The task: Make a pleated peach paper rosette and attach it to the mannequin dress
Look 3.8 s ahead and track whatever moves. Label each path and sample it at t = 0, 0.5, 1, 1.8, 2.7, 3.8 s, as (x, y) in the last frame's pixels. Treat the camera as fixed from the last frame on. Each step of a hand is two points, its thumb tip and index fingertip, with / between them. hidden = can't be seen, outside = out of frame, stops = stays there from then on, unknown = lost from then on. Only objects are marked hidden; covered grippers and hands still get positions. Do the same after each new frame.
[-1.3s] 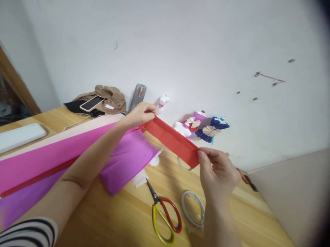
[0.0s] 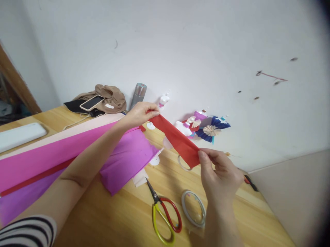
right hand: (202, 151)/(198, 153) (202, 150)/(198, 152) (203, 149)/(198, 148) (199, 150)/(197, 149) (200, 146)/(201, 144) (200, 146)/(200, 145)

